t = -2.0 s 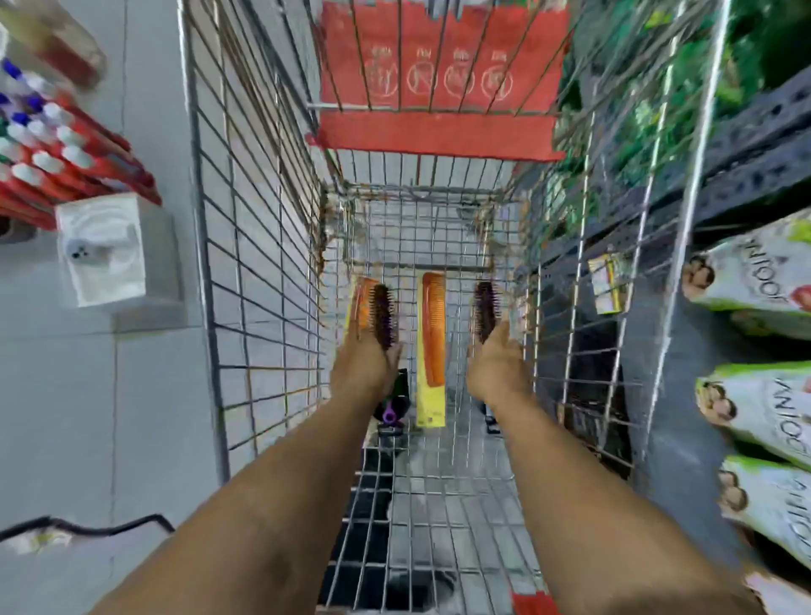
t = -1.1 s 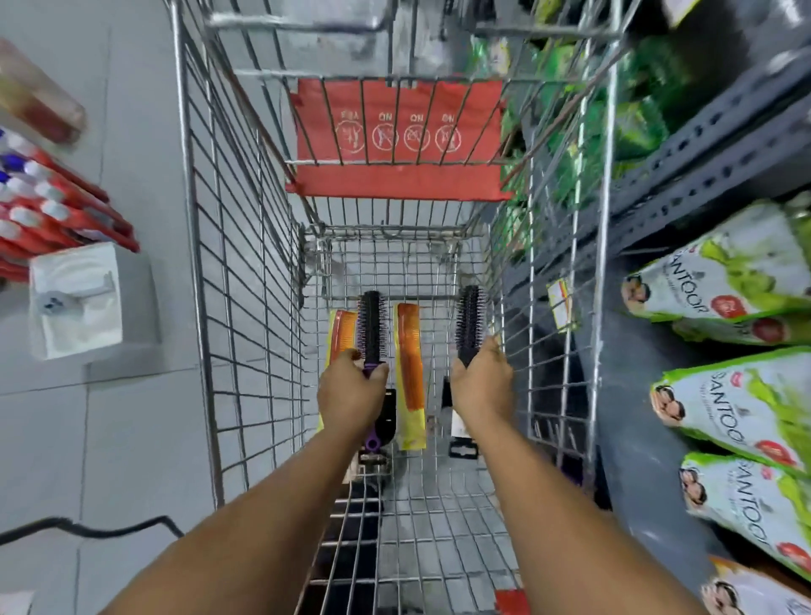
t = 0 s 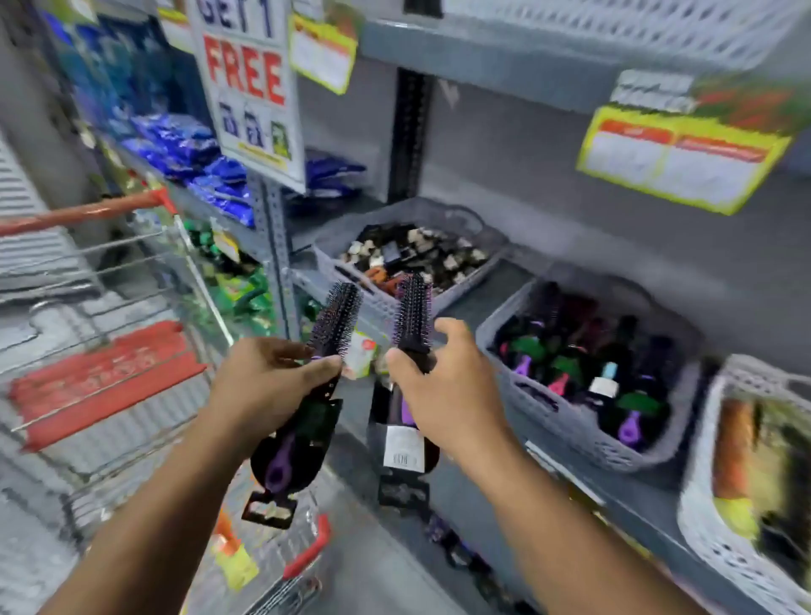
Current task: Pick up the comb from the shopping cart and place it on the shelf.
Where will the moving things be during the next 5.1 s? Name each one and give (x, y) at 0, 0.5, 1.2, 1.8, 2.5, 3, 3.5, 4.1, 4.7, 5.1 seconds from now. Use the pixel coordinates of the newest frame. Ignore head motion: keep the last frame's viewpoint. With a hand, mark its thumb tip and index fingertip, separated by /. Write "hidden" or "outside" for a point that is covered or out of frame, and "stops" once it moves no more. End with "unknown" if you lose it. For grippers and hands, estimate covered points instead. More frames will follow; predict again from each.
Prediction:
round purple and black hairbrush: (310, 391) (505, 298) (565, 340) (569, 349) stops
round hairbrush with white label: (409, 383) (587, 317) (617, 360) (610, 370) stops
left hand: (343, 362)/(320, 370) (540, 288)/(503, 296) (578, 332)/(557, 324) (589, 346)/(562, 327) (515, 277)/(505, 278) (243, 322)/(229, 301) (95, 465)/(70, 462) (135, 578)/(121, 554) (145, 584)/(124, 581) (156, 568)/(146, 576)
right hand: (392, 347)/(428, 319) (582, 279)/(613, 281) (613, 341)/(648, 346) (597, 361)/(634, 356) (592, 309)/(605, 293) (371, 312)/(378, 285) (200, 414)/(213, 388) (224, 505)/(225, 496) (212, 527)/(228, 518) (214, 529)/(222, 526)

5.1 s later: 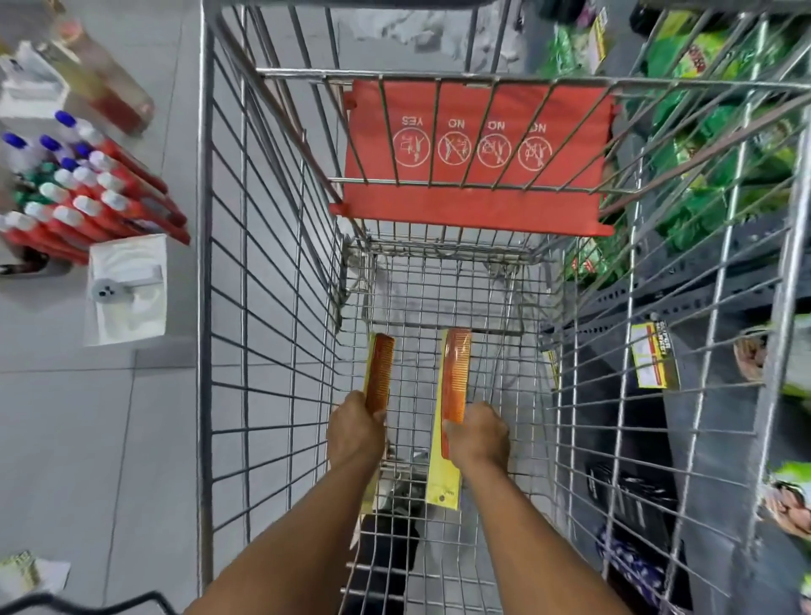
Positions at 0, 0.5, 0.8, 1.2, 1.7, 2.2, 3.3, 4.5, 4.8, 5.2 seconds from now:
orange comb in yellow pack: (376, 408) (394, 405) (416, 406) (587, 544) hidden hidden hidden hidden hidden hidden
orange comb in yellow pack: (451, 416) (486, 419) (527, 449) outside hidden hidden hidden hidden hidden hidden
left hand: (384, 409)/(373, 407) (404, 382)/(395, 381) (435, 381)/(433, 385) (736, 587)/(728, 594) unknown
right hand: (449, 421)/(458, 425) (490, 407)/(486, 407) (528, 437)/(519, 443) outside unknown

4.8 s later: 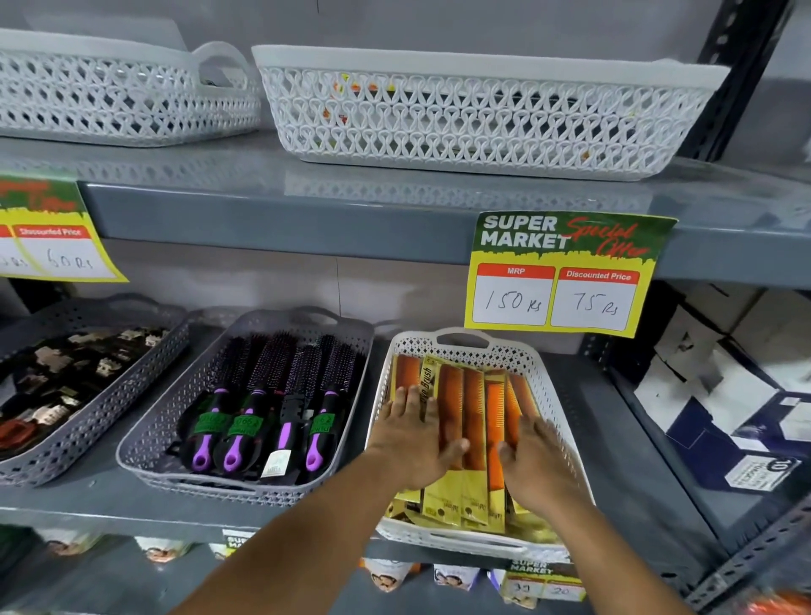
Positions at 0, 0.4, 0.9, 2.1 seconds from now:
left hand: (465, 439)/(432, 392) (464, 443)/(440, 397) (300, 393)/(284, 363) (256, 413)/(246, 382)
right hand: (498, 438)/(518, 410) (495, 437)/(509, 410) (379, 410)/(374, 382) (286, 441)/(276, 403)

